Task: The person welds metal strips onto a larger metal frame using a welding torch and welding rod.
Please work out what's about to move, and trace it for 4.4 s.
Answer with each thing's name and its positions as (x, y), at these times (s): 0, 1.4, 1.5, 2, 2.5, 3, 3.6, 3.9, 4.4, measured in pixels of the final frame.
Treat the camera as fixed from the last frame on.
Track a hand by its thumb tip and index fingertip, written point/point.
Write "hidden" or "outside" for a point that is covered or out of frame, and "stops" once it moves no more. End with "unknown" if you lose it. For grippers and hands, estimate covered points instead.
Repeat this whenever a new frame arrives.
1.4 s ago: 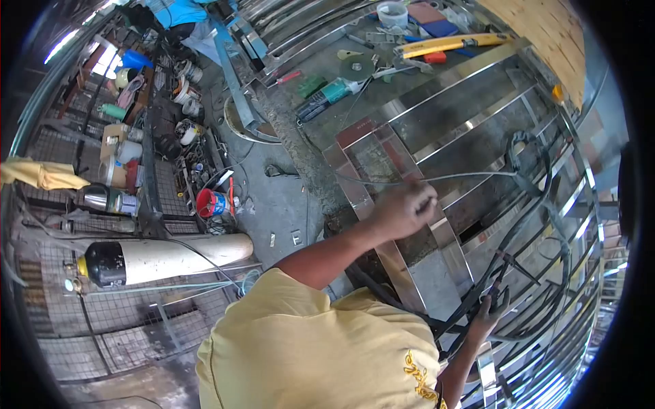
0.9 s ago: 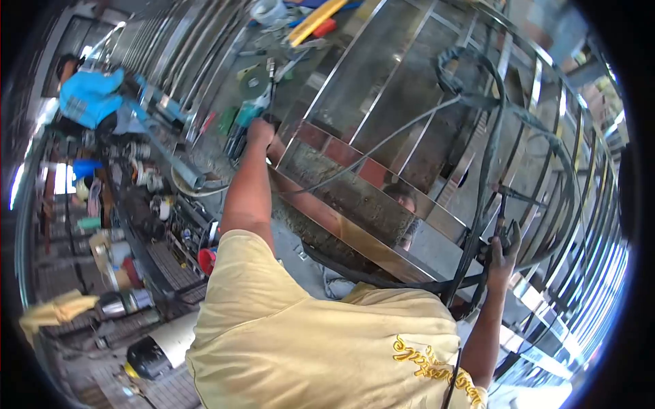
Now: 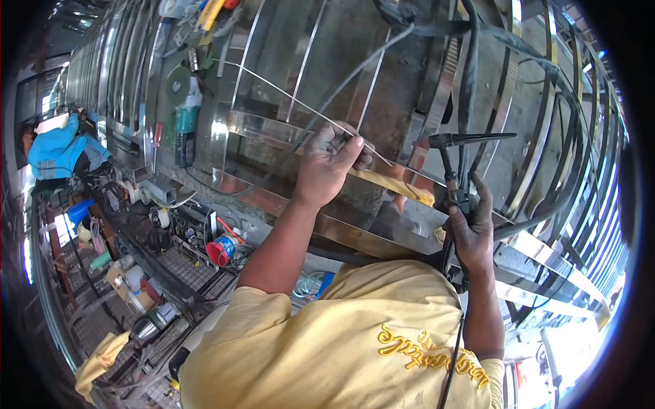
black TIG welding torch: (451, 178) (450, 195) (451, 195) (446, 193) stops
thin bent welding rod: (297, 101) (332, 117) stops
left hand: (359, 139)/(357, 133) (386, 147)/(380, 147) stops
right hand: (454, 208)/(474, 175) (452, 230)/(468, 202) (452, 230)/(468, 201) (449, 227)/(470, 196) (451, 227)/(464, 200) stops

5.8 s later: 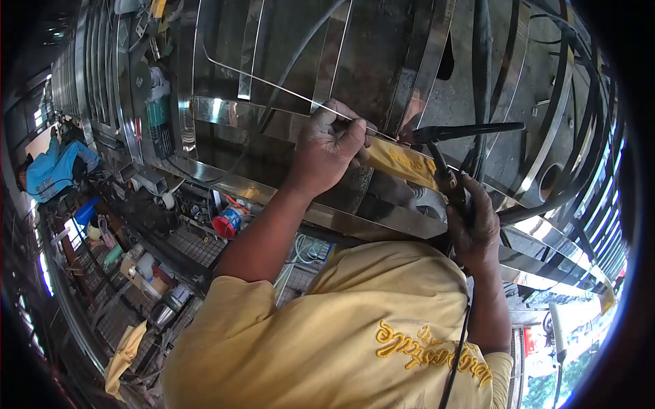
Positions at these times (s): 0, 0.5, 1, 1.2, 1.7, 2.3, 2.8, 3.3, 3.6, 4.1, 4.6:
black TIG welding torch: (442, 169) (443, 170) (441, 169) (441, 167) (441, 168) (443, 169) (442, 170) (443, 170) (484, 158) hidden hidden
thin bent welding rod: (287, 90) (287, 90) (287, 90) (287, 88) (288, 90) (288, 90) (286, 90) (282, 98) (275, 105) (436, 127) (506, 185)
left hand: (365, 121)/(359, 124) (360, 126)/(355, 126) (365, 120)/(359, 122) (364, 121)/(360, 125) (367, 121)/(360, 124) (366, 121)/(360, 124) (363, 132)/(358, 118) (358, 121)/(352, 119) (347, 119)/(345, 116) (374, 143)/(366, 118) (466, 172)/(475, 157)
right hand: (451, 210)/(464, 177) (451, 208)/(458, 179) (451, 209)/(460, 177) (451, 209)/(458, 176) (451, 209)/(461, 177) (450, 210)/(462, 178) (447, 209)/(457, 180) (452, 210)/(464, 178) (482, 197)/(511, 163) unknown

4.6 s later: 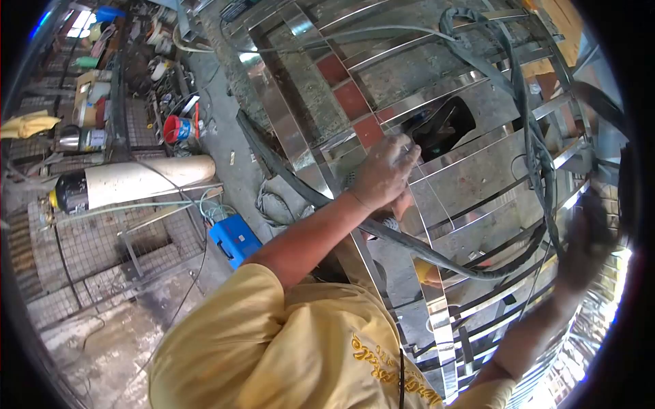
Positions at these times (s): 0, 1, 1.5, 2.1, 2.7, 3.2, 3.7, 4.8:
black TIG welding torch: (596, 210) (421, 126) (412, 125) (430, 126) (413, 126) stops
thin bent welding rod: (434, 194) (434, 197) (424, 180) (427, 183) (433, 187) stops
left hand: (408, 168)/(423, 149) (396, 169)/(409, 151) (396, 171)/(407, 154) stops
right hand: (586, 222)/(603, 201) (431, 160)/(440, 127) (423, 161)/(429, 127) (440, 161)/(444, 129) (424, 162)/(430, 128) (424, 161)/(429, 130) (423, 161)/(427, 129) (421, 160)/(422, 127)

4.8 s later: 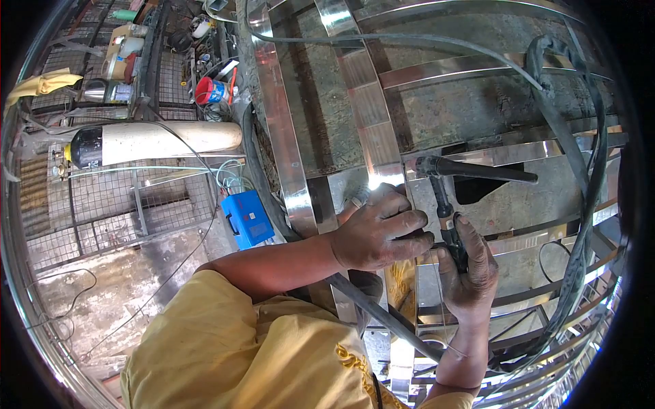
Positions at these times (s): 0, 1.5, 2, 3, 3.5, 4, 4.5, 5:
black TIG welding torch: (443, 203) (441, 205) (441, 204) (442, 203) (445, 203) (443, 203) (452, 199) (481, 218)
thin bent welding rod: (440, 288) (441, 292) (441, 292) (439, 286) (437, 287) (440, 287) (437, 286) (381, 20)
left hand: (404, 252)/(425, 244) (410, 246)/(429, 241) (409, 251)/(426, 242) (407, 256)/(428, 245) (407, 257)/(425, 248) (414, 251)/(425, 248) (409, 252)/(427, 246) (405, 104)/(411, 98)
right hand: (439, 254)/(458, 219) (442, 255)/(456, 220) (442, 254)/(457, 219) (440, 252)/(458, 215) (443, 251)/(463, 214) (443, 252)/(459, 214) (450, 247)/(474, 211) (461, 256)/(499, 233)

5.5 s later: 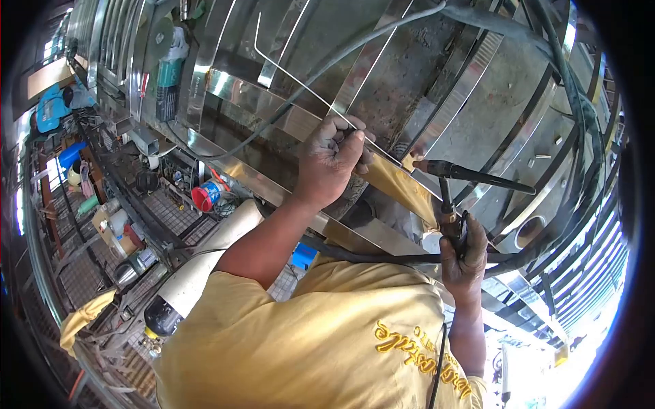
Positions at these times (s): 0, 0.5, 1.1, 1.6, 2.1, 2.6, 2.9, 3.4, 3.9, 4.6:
right hand: (442, 241)/(468, 214) (440, 241)/(461, 214) (438, 239)/(451, 209) (438, 240)/(450, 208) (439, 239)/(451, 206) (444, 240)/(456, 205) (444, 238)/(453, 201) (445, 239)/(455, 202) (446, 238)/(456, 201) (445, 242)/(452, 207)

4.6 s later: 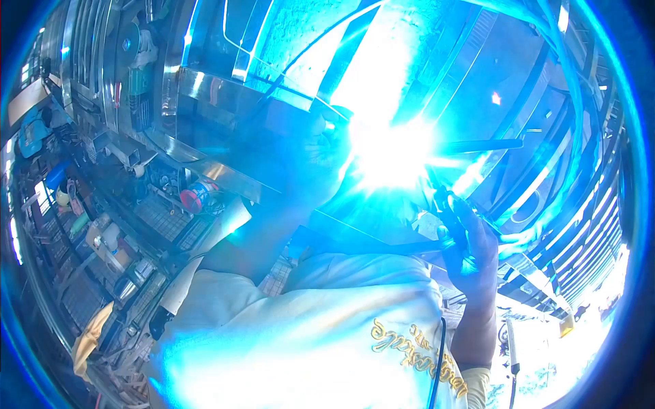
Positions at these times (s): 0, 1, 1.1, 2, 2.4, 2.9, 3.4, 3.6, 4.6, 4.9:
black TIG welding torch: (439, 188) (436, 189) (435, 188) (439, 189) (439, 186) (443, 185) (442, 183) (445, 183) (457, 202) (451, 203)
thin bent welding rod: (290, 86) (288, 87) (288, 87) (290, 87) (289, 86) (291, 91) (290, 91) (291, 91) (307, 92) (309, 94)
left hand: (347, 129)/(347, 116) (347, 126)/(348, 116) (347, 126)/(348, 116) (349, 126)/(350, 117) (348, 127)/(348, 115) (347, 126)/(348, 117) (349, 128)/(349, 117) (349, 128)/(351, 119) (364, 133)/(365, 127) (362, 132)/(365, 129)
right hand: (447, 231)/(453, 196) (441, 233)/(453, 197) (440, 232)/(451, 197) (443, 235)/(456, 198) (445, 230)/(457, 191) (453, 230)/(463, 191) (452, 229)/(461, 190) (452, 229)/(463, 189) (456, 250)/(474, 214) (452, 250)/(468, 213)

